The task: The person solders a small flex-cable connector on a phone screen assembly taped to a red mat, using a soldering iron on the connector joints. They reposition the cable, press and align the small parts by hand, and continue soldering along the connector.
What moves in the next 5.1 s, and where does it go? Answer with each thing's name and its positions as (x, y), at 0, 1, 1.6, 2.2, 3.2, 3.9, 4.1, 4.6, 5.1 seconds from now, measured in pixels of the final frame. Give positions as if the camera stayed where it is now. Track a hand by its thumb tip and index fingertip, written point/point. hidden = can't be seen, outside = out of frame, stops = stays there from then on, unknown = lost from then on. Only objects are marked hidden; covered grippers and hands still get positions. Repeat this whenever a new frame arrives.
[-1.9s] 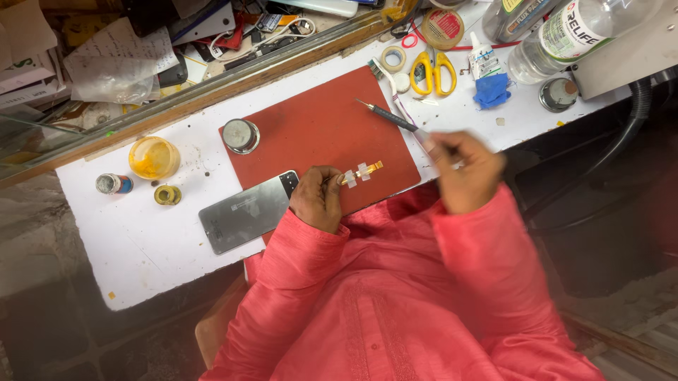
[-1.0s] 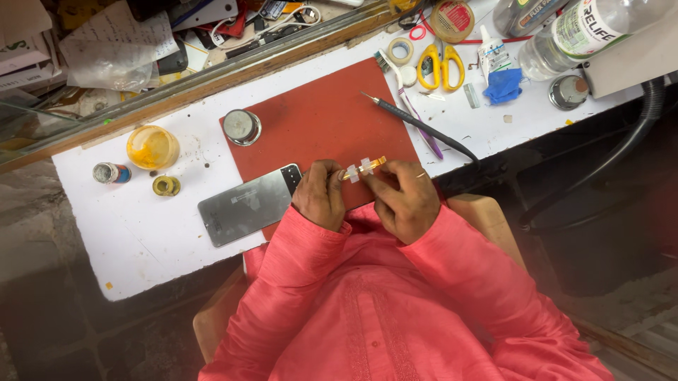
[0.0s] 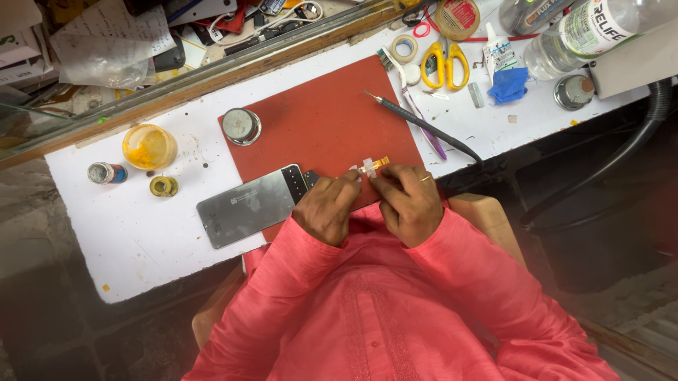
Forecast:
black soldering iron: (424, 125) (424, 125) (425, 127) (380, 197) (457, 198) (464, 203) (460, 214) (447, 211) (439, 215)
left hand: (347, 194)/(354, 183) (343, 198)/(348, 178) (347, 208)/(345, 204) (398, 228)/(399, 222) (375, 216)/(378, 213) (353, 198)/(351, 194) (354, 202)/(352, 198) stops
right hand: (387, 196)/(373, 175) (395, 192)/(385, 180) (442, 147)/(457, 124) (408, 209)/(410, 198) (514, 244)/(473, 191) (462, 221)/(468, 198) (462, 226)/(463, 213) (450, 235)/(443, 208) (429, 231)/(428, 211)

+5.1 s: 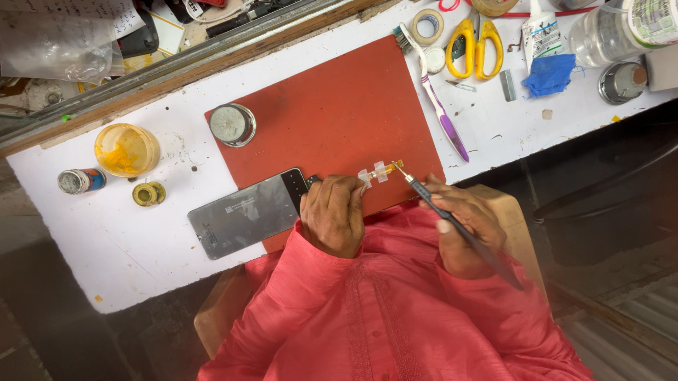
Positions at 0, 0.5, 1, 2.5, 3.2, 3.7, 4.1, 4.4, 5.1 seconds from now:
black soldering iron: (456, 224) (440, 240) (439, 240) (437, 240) (442, 237) (437, 239) (436, 239) (432, 239) (427, 239)
right hand: (437, 220)/(437, 200) (409, 217)/(417, 209) (408, 215)/(415, 207) (407, 213)/(415, 208) (411, 213)/(418, 206) (406, 213)/(413, 207) (405, 211)/(412, 205) (403, 213)/(410, 207) (401, 211)/(406, 205)

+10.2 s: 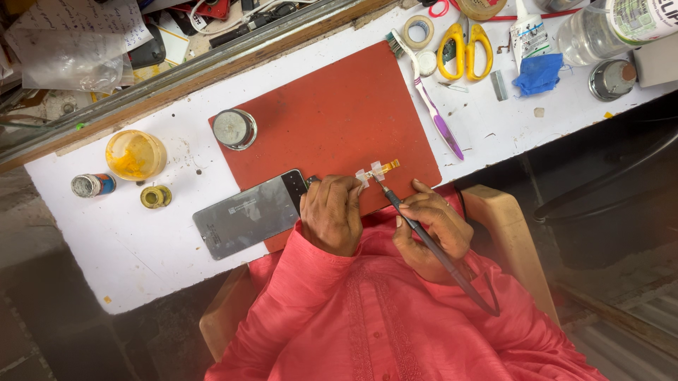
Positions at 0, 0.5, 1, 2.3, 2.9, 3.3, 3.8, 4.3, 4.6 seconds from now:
black soldering iron: (427, 240) (430, 240) (440, 236) (466, 229) (471, 236) (463, 238) (443, 242) (438, 244) (437, 244)
left hand: (358, 186)/(355, 185) (358, 186)/(355, 185) (357, 184)/(354, 183) (361, 191)/(357, 189) (371, 198)/(367, 197) (363, 197)/(359, 195) (361, 192)/(358, 191) stops
right hand: (401, 212)/(406, 207) (402, 213)/(408, 208) (409, 212)/(415, 204) (431, 209)/(440, 194) (435, 217)/(446, 204) (424, 215)/(434, 204) (410, 218)/(417, 206) stops

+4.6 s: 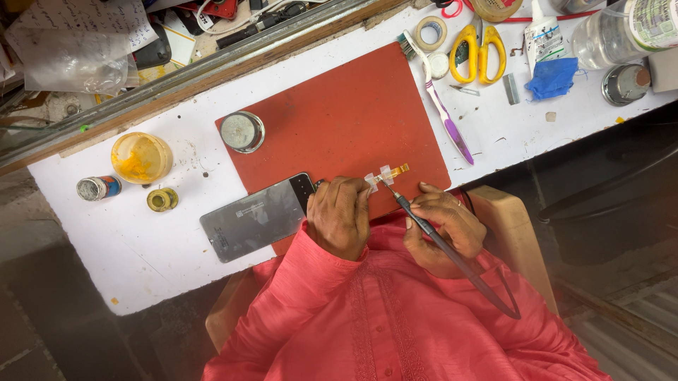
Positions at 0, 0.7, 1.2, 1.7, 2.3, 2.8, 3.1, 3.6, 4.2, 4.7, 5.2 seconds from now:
black soldering iron: (441, 243) (438, 244) (438, 244) (438, 244) (440, 243) (446, 240) (446, 241) (454, 218) (426, 213) (432, 210) (471, 209)
thin solder wire: hidden hidden hidden hidden hidden hidden hidden hidden (367, 197) (372, 193) (364, 183)
right hand: (409, 217)/(416, 206) (409, 215)/(415, 205) (408, 214)/(413, 206) (408, 214)/(413, 206) (410, 213)/(415, 205) (412, 211)/(420, 203) (412, 211)/(420, 203) (424, 203)/(426, 185) (376, 200)/(384, 183) (389, 191)/(391, 179) (444, 189)/(447, 173)

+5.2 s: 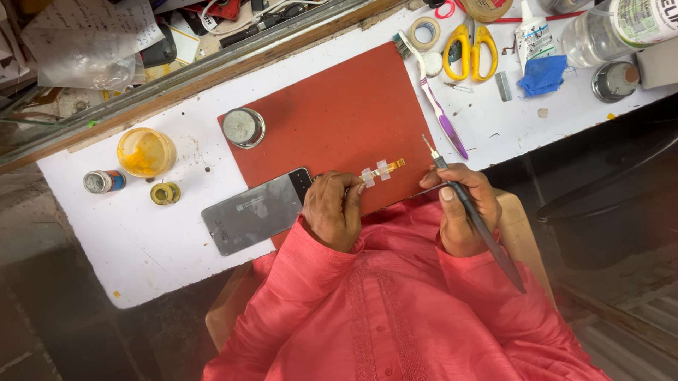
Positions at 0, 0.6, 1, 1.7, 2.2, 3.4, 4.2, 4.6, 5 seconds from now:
black soldering iron: (469, 208) (459, 222) (455, 224) (415, 218) (405, 219) (451, 232) (438, 241) stops
right hand: (442, 189)/(445, 173) (421, 203)/(428, 191) (417, 205)/(425, 192) (377, 202)/(384, 189) (368, 193)/(378, 187) (428, 212)/(444, 195) (404, 212)/(412, 202) (403, 211)/(409, 199) (400, 213)/(406, 202)

